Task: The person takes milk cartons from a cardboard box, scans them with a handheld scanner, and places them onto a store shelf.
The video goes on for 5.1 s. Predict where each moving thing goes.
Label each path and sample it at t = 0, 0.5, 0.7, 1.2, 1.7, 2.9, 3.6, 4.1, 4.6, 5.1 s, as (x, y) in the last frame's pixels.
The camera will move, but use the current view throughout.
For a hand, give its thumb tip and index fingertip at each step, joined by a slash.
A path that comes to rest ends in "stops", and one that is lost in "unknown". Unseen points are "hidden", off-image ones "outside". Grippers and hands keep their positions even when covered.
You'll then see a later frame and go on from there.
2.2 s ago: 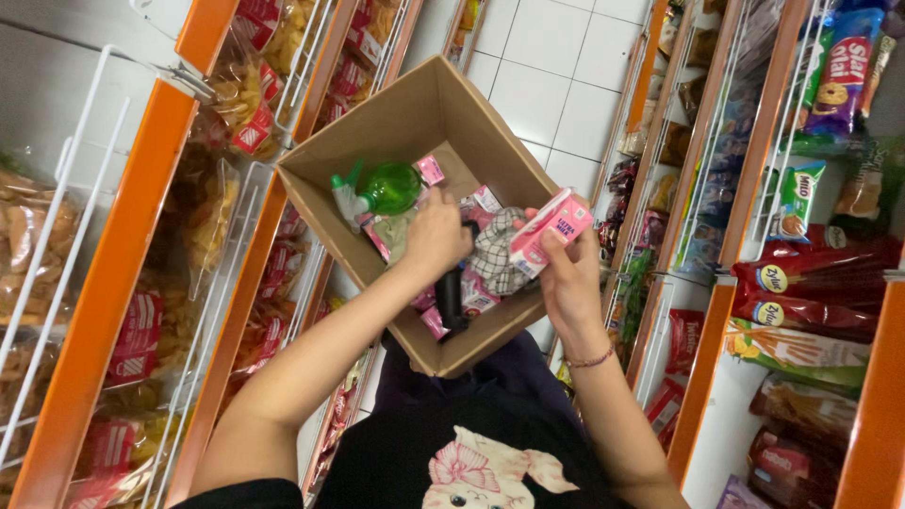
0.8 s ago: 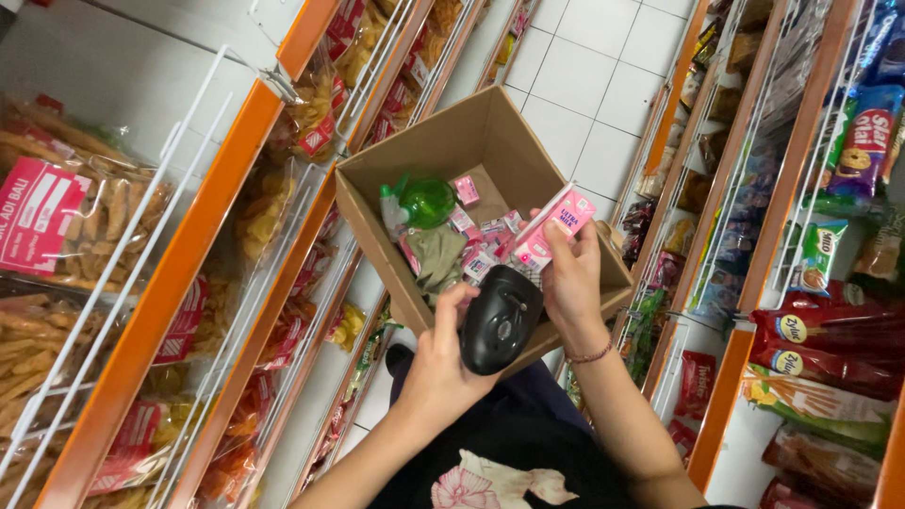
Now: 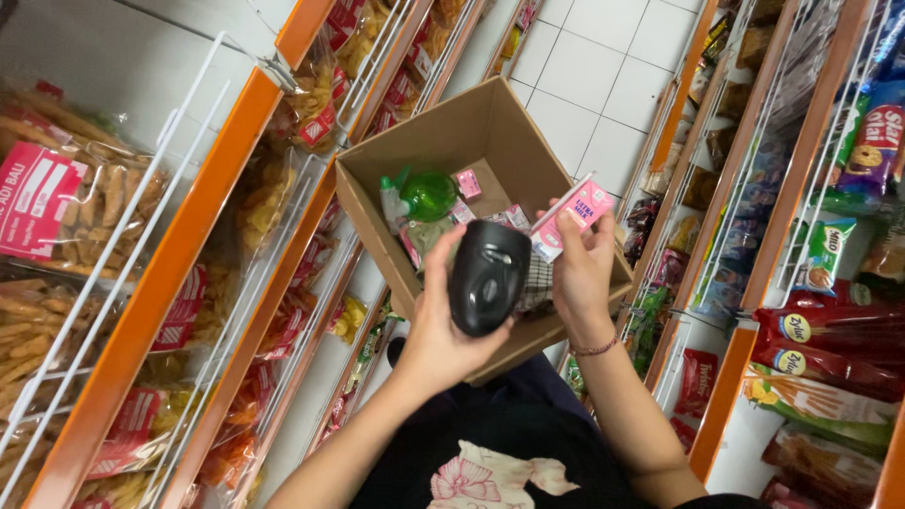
pink Ultra Milk carton: (571, 218) (583, 230) (573, 234) (503, 240) (228, 367) hidden hidden hidden hidden hidden
black handheld barcode scanner: (488, 277) (500, 238) (493, 240) (476, 290) stops
left hand: (509, 321)/(457, 229) (504, 278)/(511, 219) (498, 268)/(504, 234) (494, 281)/(480, 225) (238, 445)/(161, 369) unknown
right hand: (567, 216)/(584, 194) (572, 227)/(601, 206) (560, 234)/(594, 206) (515, 261)/(523, 193) (305, 370)/(273, 257) unknown

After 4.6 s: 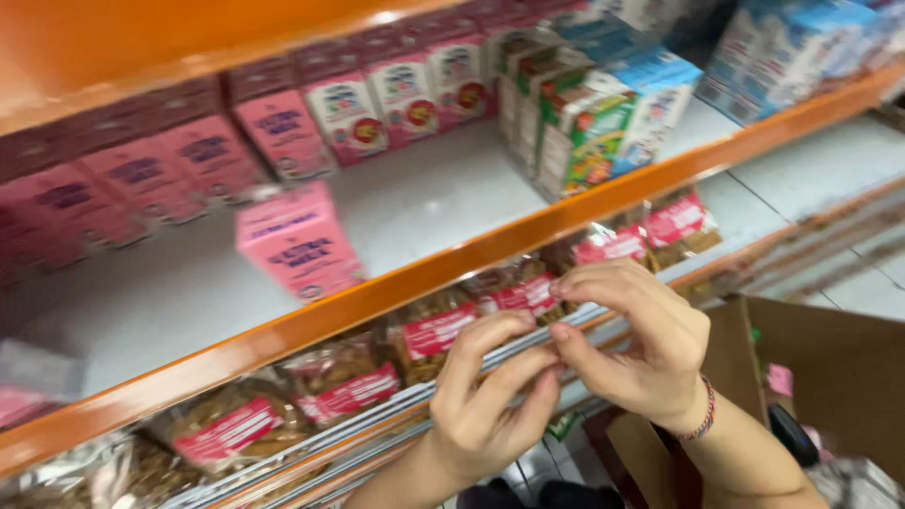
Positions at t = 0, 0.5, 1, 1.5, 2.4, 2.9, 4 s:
pink Ultra Milk carton: (779, 379) (779, 379) hidden hidden (860, 466) (836, 464) (876, 436)
light green cloth: (832, 417) (832, 417) (832, 417) (832, 417) (832, 417) (794, 435) outside
left hand: (553, 362)/(545, 347) (868, 427)/(876, 411) (814, 402)/(815, 396) (777, 394)/(773, 389) (730, 409)/(735, 403) (716, 425)/(716, 419) outside
right hand: (555, 316)/(575, 286) outside outside outside outside/(900, 426) (904, 450)/(887, 436) outside/(903, 379)

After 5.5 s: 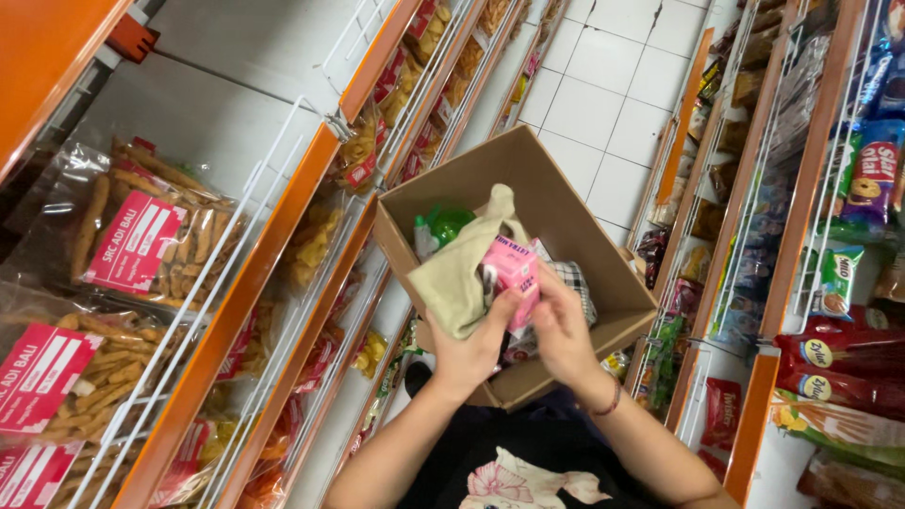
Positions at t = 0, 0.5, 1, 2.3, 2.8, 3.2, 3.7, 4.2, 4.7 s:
pink Ultra Milk carton: (512, 279) (630, 243) (666, 256) hidden (626, 241) (614, 261) (580, 297) (583, 263) (687, 221)
light green cloth: (460, 271) (542, 310) (530, 282) (543, 297) stops
checkered cloth: (571, 287) (571, 287) (571, 287) (631, 255) (582, 275) (569, 271) (525, 278) (544, 274) (586, 293)
left hand: (510, 296)/(501, 275) (566, 333)/(558, 300) (543, 333)/(529, 287) (639, 308)/(651, 261) (598, 331)/(613, 291) (587, 306)/(599, 244) (523, 288)/(528, 237) (573, 280)/(556, 217) (607, 316)/(613, 275)
right hand: (534, 303)/(515, 270) (650, 233)/(618, 199) (685, 258)/(665, 224) (650, 262)/(632, 219) (674, 239)/(617, 205) (610, 249)/(596, 232) (613, 267)/(577, 260) (561, 288)/(567, 241) (727, 224)/(662, 207)

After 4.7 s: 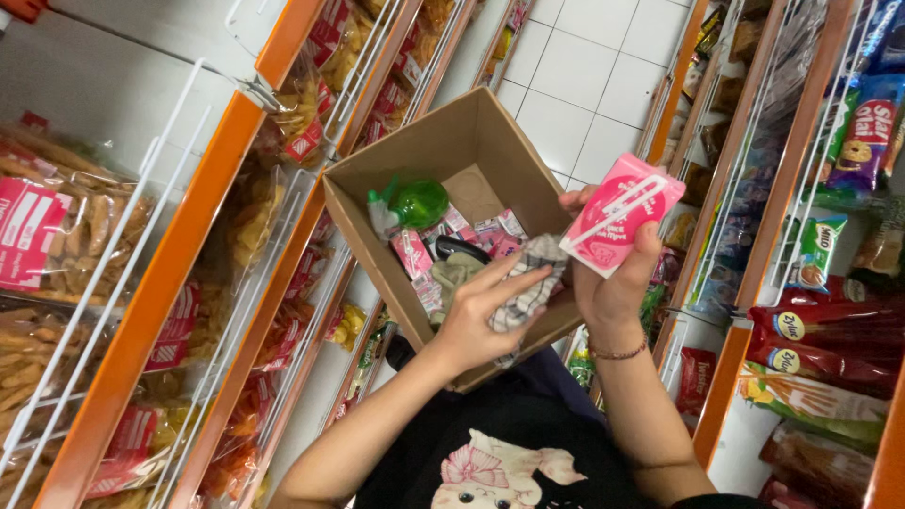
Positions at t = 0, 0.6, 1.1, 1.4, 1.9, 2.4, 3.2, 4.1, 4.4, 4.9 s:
pink Ultra Milk carton: (621, 215) (594, 212) (549, 216) (542, 212) (501, 224) (519, 208) (527, 196) (542, 198) (516, 207) (386, 270)
black handheld barcode scanner: (458, 250) (461, 253) (462, 253) (469, 232) (414, 263) (427, 309) (483, 329) (440, 232) (427, 249) (389, 287)
checkered cloth: (526, 283) (515, 299) stops
left hand: (538, 312)/(545, 269) (487, 235)/(475, 224) (479, 255)/(454, 237) (477, 263)/(454, 196) (350, 218)/(421, 206) (384, 257)/(458, 266) (502, 376)/(477, 273) (461, 265)/(470, 210) (459, 270)/(458, 233) (393, 325)/(349, 267)
right hand: (660, 220)/(599, 196) (602, 211)/(591, 181) (550, 216)/(552, 192) (546, 210)/(528, 195) (517, 214)/(480, 212) (528, 202)/(511, 193) (530, 190)/(522, 173) (537, 199)/(545, 170) (522, 208)/(517, 176) (413, 301)/(405, 219)

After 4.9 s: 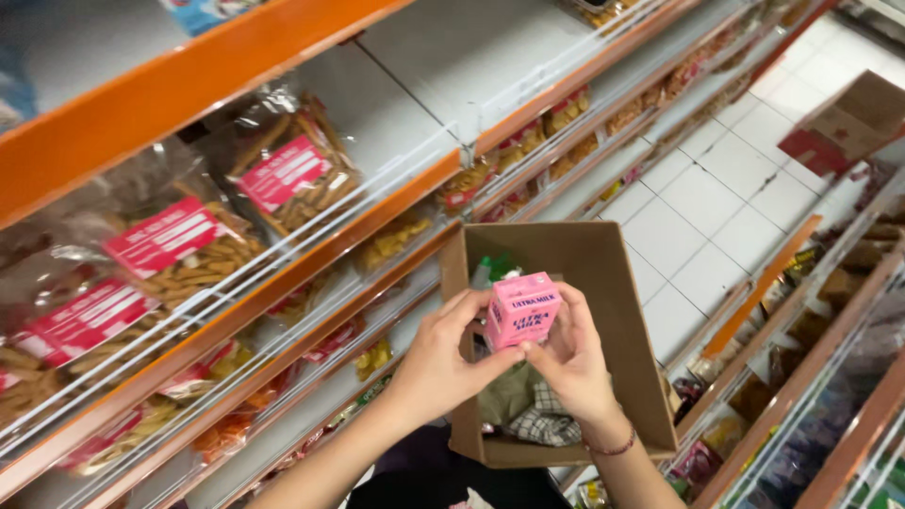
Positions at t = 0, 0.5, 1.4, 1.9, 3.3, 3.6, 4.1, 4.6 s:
pink Ultra Milk carton: (522, 311) (294, 330) outside outside outside outside outside outside
black handheld barcode scanner: (524, 322) (552, 326) stops
left hand: (522, 352)/(506, 295) (244, 413)/(182, 319) unknown
right hand: (519, 345)/(544, 283) (308, 370)/(316, 286) outside outside outside outside outside outside

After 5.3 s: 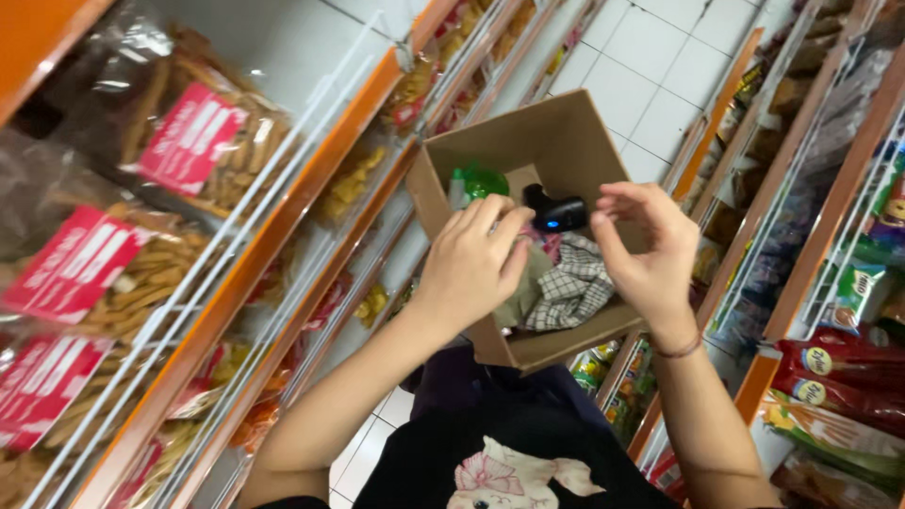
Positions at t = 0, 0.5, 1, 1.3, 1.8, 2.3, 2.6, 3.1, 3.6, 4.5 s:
pink Ultra Milk carton: hidden hidden hidden (531, 204) (595, 203) (530, 234) (416, 289) outside hidden hidden
left hand: (522, 246)/(525, 217) (527, 235)/(524, 231) (513, 230)/(512, 228) (530, 215)/(520, 203) (583, 215)/(602, 175) (526, 292)/(499, 220) (413, 373)/(353, 298) outside unknown
right hand: (599, 212)/(605, 189) (588, 218)/(592, 206) (589, 217)/(593, 204) (588, 222)/(590, 211) (584, 224)/(571, 201) (532, 263)/(513, 230) (438, 316)/(408, 270) outside unknown

